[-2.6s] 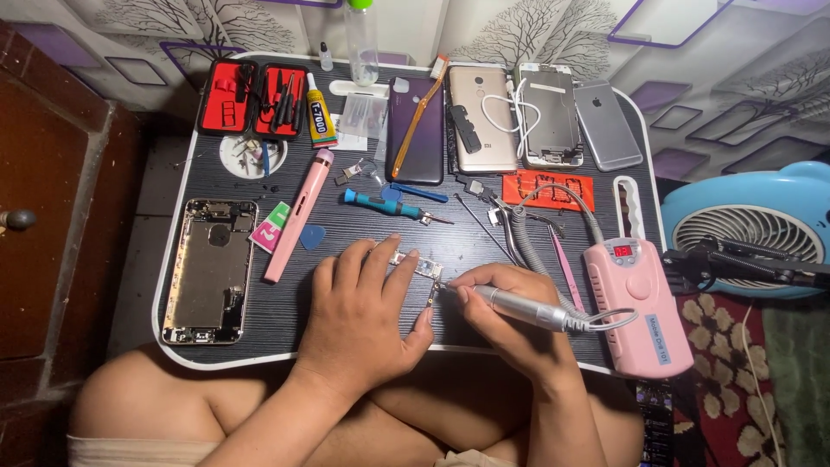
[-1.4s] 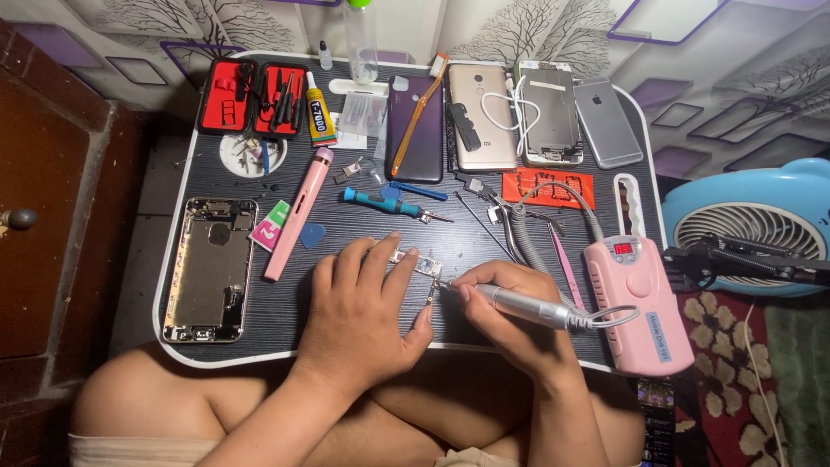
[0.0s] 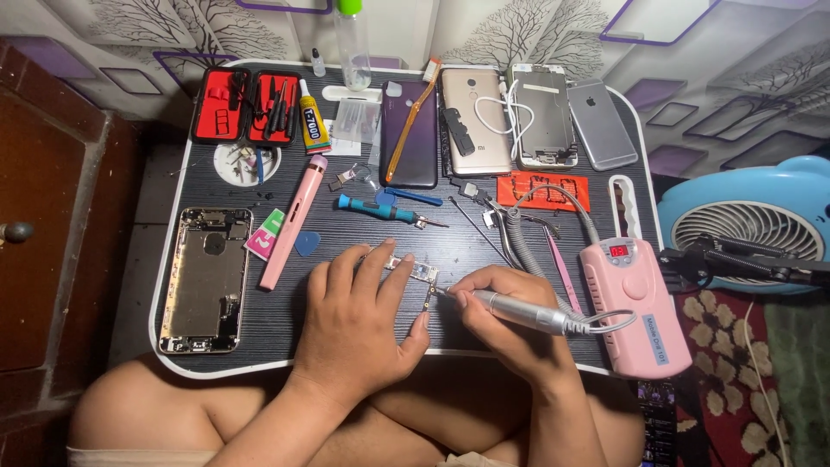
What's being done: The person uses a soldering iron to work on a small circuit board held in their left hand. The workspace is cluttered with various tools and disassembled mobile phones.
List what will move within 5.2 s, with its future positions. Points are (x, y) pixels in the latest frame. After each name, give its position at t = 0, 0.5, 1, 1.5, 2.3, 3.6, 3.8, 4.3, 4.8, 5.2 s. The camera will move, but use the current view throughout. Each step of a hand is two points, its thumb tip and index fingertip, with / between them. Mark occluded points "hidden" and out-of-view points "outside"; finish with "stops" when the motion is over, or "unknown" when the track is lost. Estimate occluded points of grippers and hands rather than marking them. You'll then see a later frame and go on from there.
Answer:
silver pen-shaped rotary tool: (517, 311) (517, 314) (532, 338) (472, 359) stops
left hand: (425, 318)/(409, 259) (425, 317)/(410, 256) (428, 310)/(405, 250) (411, 279)/(415, 248) (420, 275)/(422, 257) stops
right hand: (457, 298)/(454, 300) (458, 298)/(453, 302) (480, 308)/(474, 292) (447, 332)/(458, 319) stops

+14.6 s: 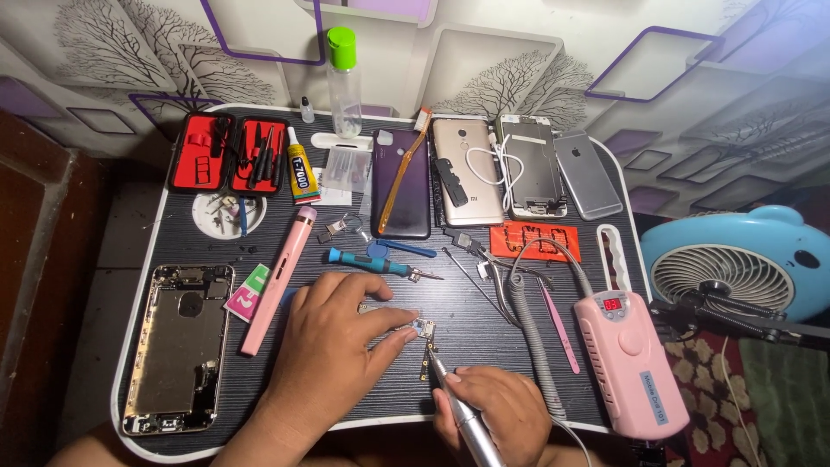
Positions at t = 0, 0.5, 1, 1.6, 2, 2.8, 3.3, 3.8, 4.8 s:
silver pen-shaped rotary tool: (467, 418) (472, 422) (470, 421) (469, 421) (470, 422) (472, 426) (470, 424) (513, 423) (456, 371)
small phone circuit board: (411, 326) (412, 327) (411, 327) (413, 328) (413, 327) (414, 327) (413, 327) (405, 322) (390, 296)
left hand: (412, 336)/(415, 319) (413, 336)/(415, 318) (413, 336)/(416, 318) (413, 336)/(415, 318) (413, 337)/(414, 319) (412, 336)/(414, 320) (413, 337)/(413, 319) (406, 332)/(402, 317) (398, 304)/(398, 289)
right hand: (440, 390)/(452, 384) (445, 393)/(455, 386) (443, 391)/(454, 384) (444, 392)/(454, 385) (442, 393)/(455, 387) (441, 387)/(452, 387) (440, 388)/(452, 386) (486, 386)/(503, 372) (432, 358)/(440, 340)

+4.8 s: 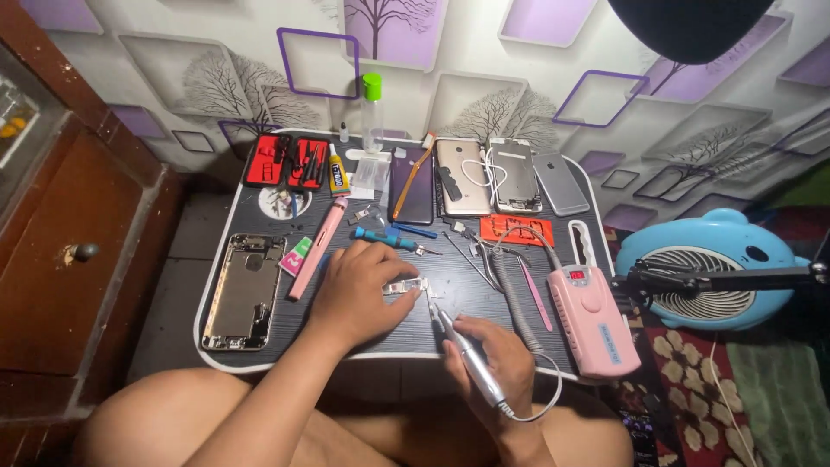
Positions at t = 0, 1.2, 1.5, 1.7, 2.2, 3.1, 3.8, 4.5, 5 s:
silver pen-shaped rotary tool: (472, 361) (479, 412) stops
small phone circuit board: (409, 285) (417, 319) stops
left hand: (417, 294)/(416, 280) (421, 329)/(428, 315) stops
right hand: (449, 346)/(457, 330) (456, 390)/(466, 375) stops

